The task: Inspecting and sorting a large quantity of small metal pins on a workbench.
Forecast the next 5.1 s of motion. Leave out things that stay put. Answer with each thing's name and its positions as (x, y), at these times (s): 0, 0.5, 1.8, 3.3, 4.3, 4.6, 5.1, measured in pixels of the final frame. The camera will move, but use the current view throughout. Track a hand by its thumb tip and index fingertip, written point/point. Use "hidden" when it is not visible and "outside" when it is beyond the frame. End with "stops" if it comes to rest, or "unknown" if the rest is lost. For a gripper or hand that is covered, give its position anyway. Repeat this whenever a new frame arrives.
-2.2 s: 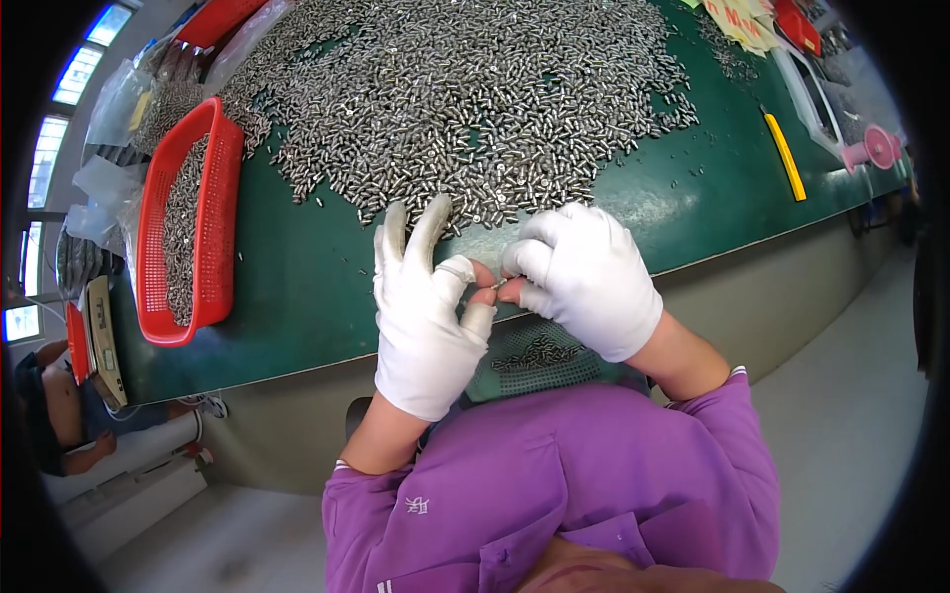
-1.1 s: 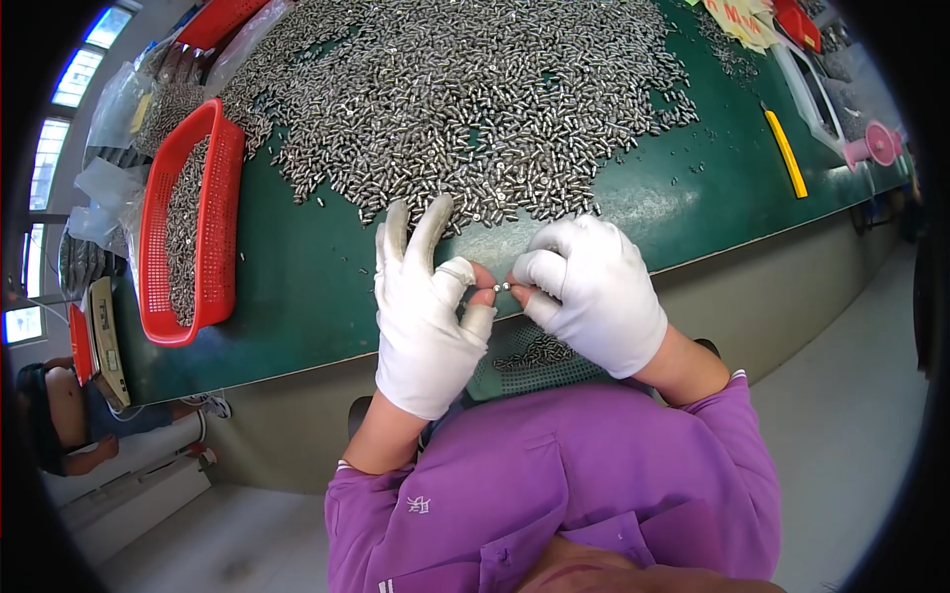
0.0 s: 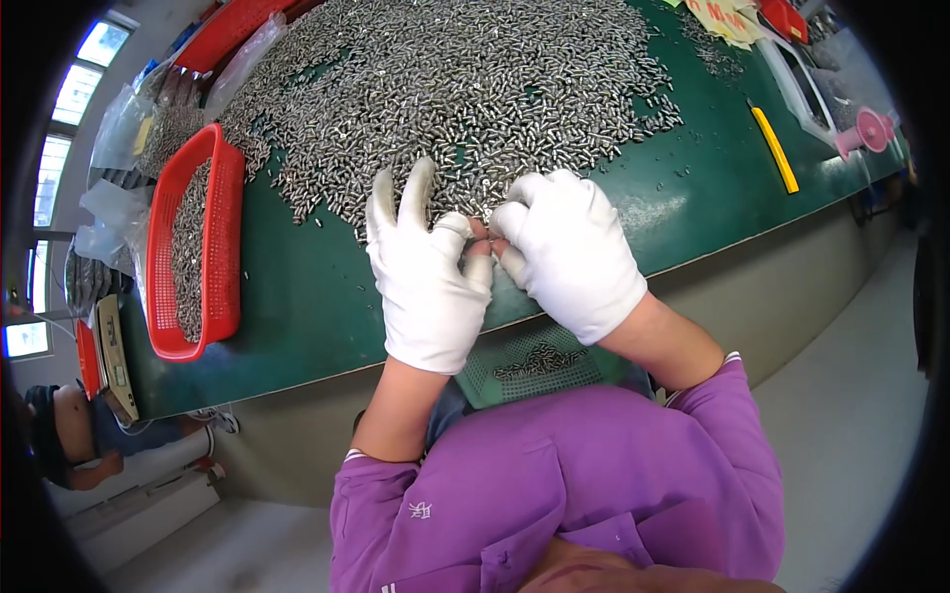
small metal pin: hidden (453, 271) (486, 284) hidden hidden hidden hidden
small metal pin: (493, 239) (511, 283) (496, 280) hidden hidden hidden hidden
small metal pin: hidden hidden hidden (533, 241) (509, 286) (494, 285) (491, 291)
left hand: (472, 243)/(468, 231) (466, 266)/(457, 257) (474, 287)/(466, 276) (452, 264)/(438, 248) (473, 293)/(468, 278) (470, 288)/(465, 275) (476, 297)/(466, 283)
right hand: (505, 242)/(506, 225) (522, 279)/(527, 273) (507, 281)/(517, 273) (537, 247)/(546, 236) (520, 288)/(523, 278) (507, 290)/(513, 278) (498, 299)/(502, 282)

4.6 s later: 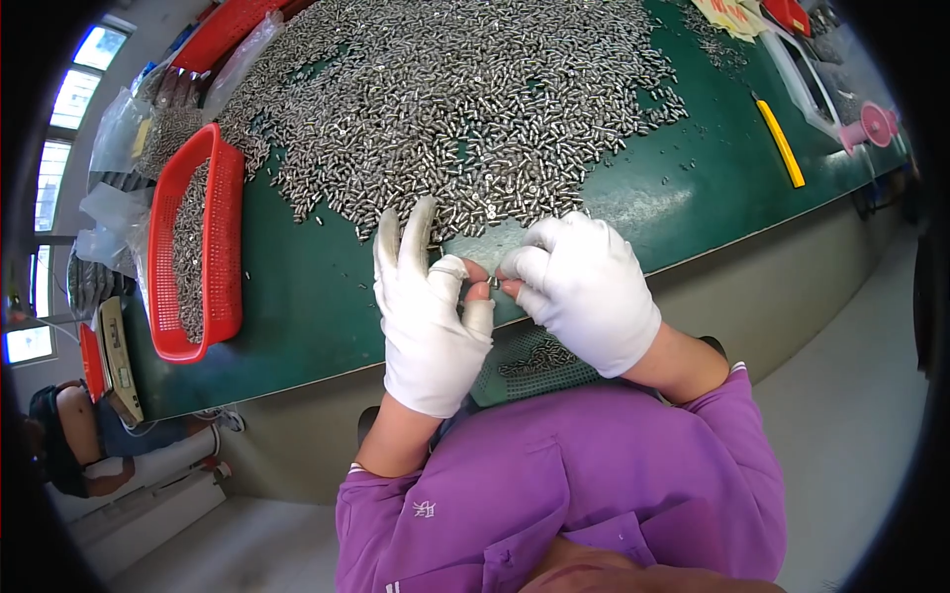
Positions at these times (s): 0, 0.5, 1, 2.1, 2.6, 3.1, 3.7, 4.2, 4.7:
small metal pin: (490, 280) (487, 288) (498, 302) hidden hidden hidden hidden hidden hidden
left hand: (472, 284)/(467, 271) (479, 293)/(469, 280) (483, 308)/(476, 297) (476, 277)/(473, 252) (429, 273)/(424, 251) (485, 260)/(469, 253) (482, 300)/(476, 273) (404, 319)/(354, 262) (445, 305)/(405, 267)
right hand: (510, 286)/(517, 274) (501, 295)/(506, 278) (512, 306)/(518, 289) (546, 235)/(520, 223) (523, 284)/(494, 266) (552, 242)/(532, 231) (557, 243)/(542, 231) stops

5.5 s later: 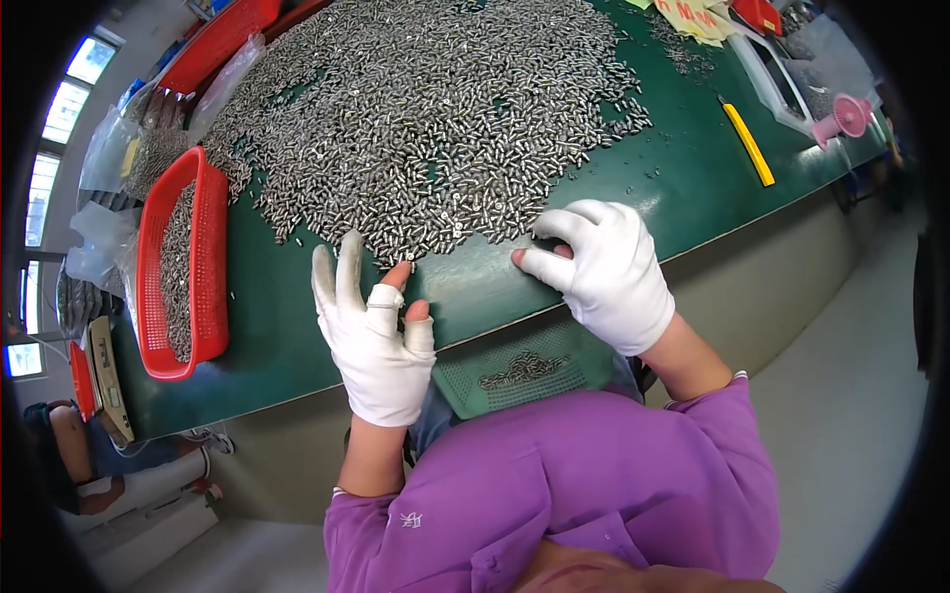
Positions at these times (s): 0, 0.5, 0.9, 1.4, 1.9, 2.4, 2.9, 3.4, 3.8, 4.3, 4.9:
small metal pin: hidden hidden hidden hidden (463, 279) (465, 291) (464, 299) (453, 303) (457, 303) (455, 315) (456, 316)
small metal pin: hidden hidden hidden hidden (479, 276) (475, 287) (473, 296) (467, 302) (463, 304) (460, 315) (461, 316)
left hand: (424, 296)/(405, 265) (464, 279)/(442, 230) (464, 266)/(453, 226) (448, 282)/(440, 265) (450, 286)/(445, 270) (443, 296)/(442, 281) (438, 301)/(442, 287) (435, 301)/(431, 289) (448, 308)/(433, 295) (444, 320)/(434, 304) (443, 321)/(435, 310)
right hand: (551, 266)/(531, 252) (567, 202)/(574, 194) (489, 255)/(485, 223) (498, 271)/(497, 253) (493, 276)/(494, 261) (492, 287)/(493, 273) (490, 295)/(488, 281) (479, 306)/(488, 290) (471, 306)/(476, 290) (472, 311)/(475, 296) (471, 318)/(472, 299)

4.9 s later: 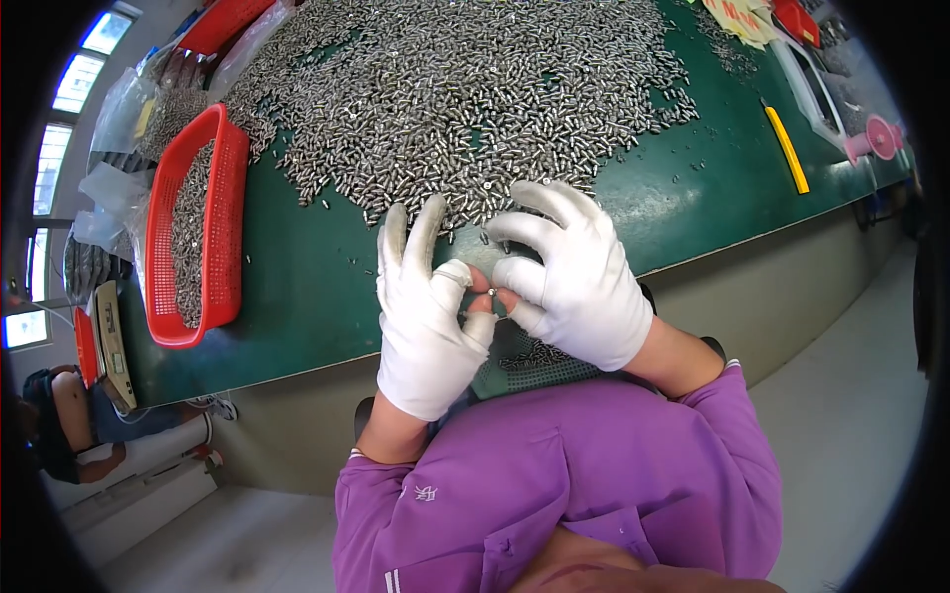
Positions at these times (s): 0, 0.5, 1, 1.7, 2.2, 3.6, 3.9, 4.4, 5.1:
small metal pin: (490, 292) (503, 311) hidden hidden hidden hidden hidden hidden hidden
small metal pin: (497, 292) (513, 311) hidden hidden hidden hidden hidden hidden hidden
left hand: (475, 297)/(469, 284) (483, 306)/(479, 297) (461, 249)/(467, 232) (477, 258)/(466, 238) (470, 263)/(463, 248) (476, 256)/(470, 236) (474, 254)/(471, 233) (484, 255)/(480, 240) (490, 259)/(482, 244)
right hand: (507, 295)/(511, 275) (526, 299)/(523, 288) (522, 255)/(517, 237) (515, 267)/(530, 248) (504, 266)/(516, 249) (514, 264)/(518, 247) (526, 239)/(529, 223) (523, 256)/(524, 242) (522, 254)/(530, 242)

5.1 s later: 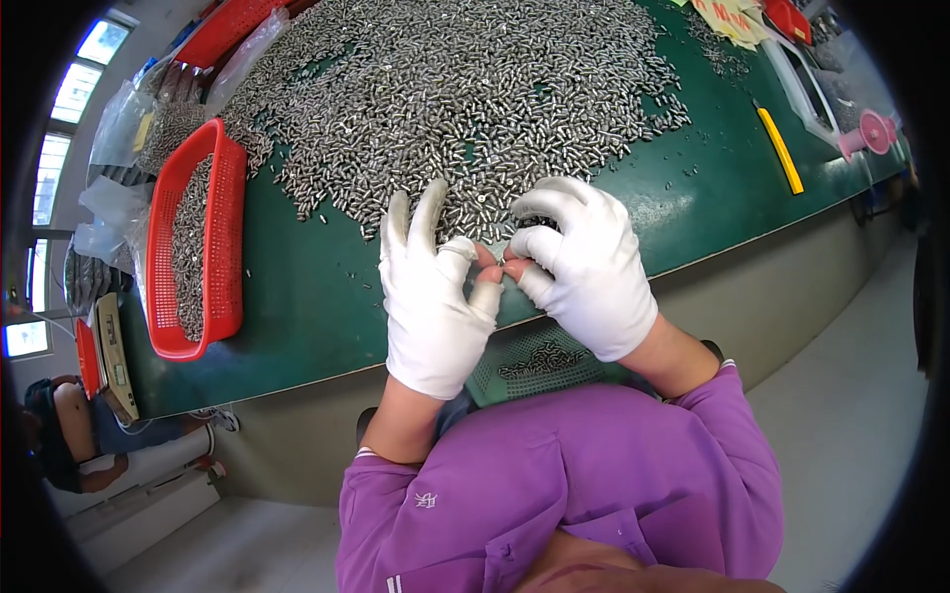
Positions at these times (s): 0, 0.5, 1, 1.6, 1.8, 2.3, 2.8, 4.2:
small metal pin: (496, 265) (496, 276) (500, 284) hidden hidden hidden hidden hidden
small metal pin: (505, 262) (506, 277) (508, 282) hidden hidden hidden hidden hidden
small metal pin: hidden hidden hidden hidden (484, 251) (486, 273) (492, 269) hidden
small metal pin: hidden hidden hidden hidden (513, 247) (504, 269) (500, 267) hidden
left hand: (486, 270)/(478, 256) (478, 276)/(472, 261) (482, 285)/(479, 274) (472, 257)/(469, 237) (470, 255)/(470, 240) (475, 273)/(466, 261) (486, 276)/(474, 266) (446, 261)/(432, 248)
right hand: (517, 266)/(525, 253) (519, 275)/(527, 263) (522, 280)/(527, 273) (529, 249)/(532, 237) (525, 248)/(528, 239) (519, 269)/(526, 253) (510, 271)/(517, 256) (512, 244)/(517, 228)

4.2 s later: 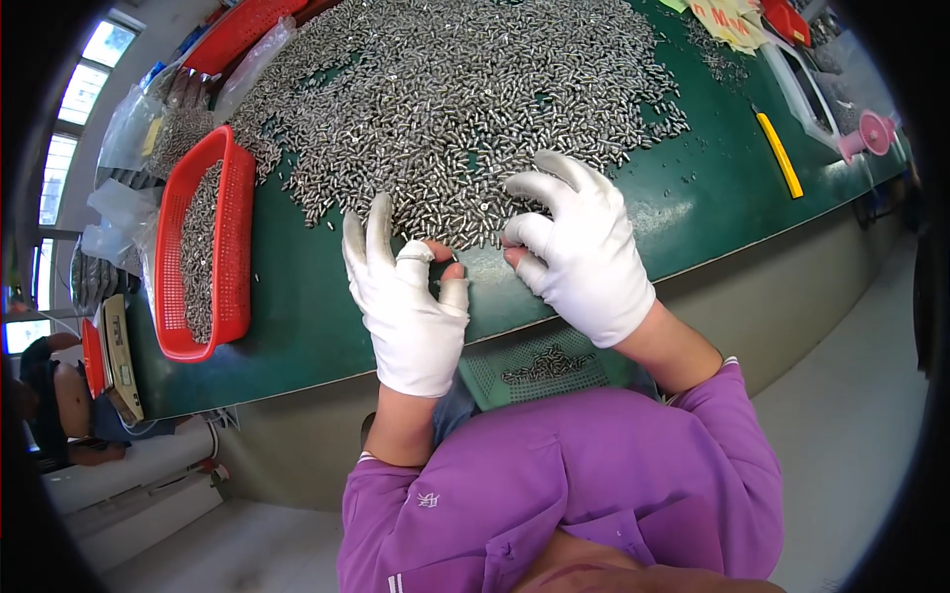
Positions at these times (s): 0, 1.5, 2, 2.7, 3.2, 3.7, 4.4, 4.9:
small metal pin: (454, 259) (490, 291) (487, 292) (494, 317) hidden hidden hidden hidden
small metal pin: (505, 248) (499, 288) (494, 290) (500, 311) hidden hidden hidden hidden
small metal pin: hidden hidden hidden hidden hidden (503, 252) (494, 276) (486, 279)
left hand: (450, 267)/(437, 254) (469, 289)/(462, 281) (480, 296)/(465, 284) (475, 315)/(473, 306) (463, 264)/(462, 244) (474, 261)/(471, 242) (468, 276)/(464, 265) (470, 286)/(458, 272)
right hand: (514, 251)/(520, 235) (513, 284)/(515, 271) (505, 291)/(507, 277) (519, 301)/(512, 291) (516, 249)/(517, 234) (514, 255)/(521, 240) (505, 283)/(514, 261) (493, 286)/(504, 269)

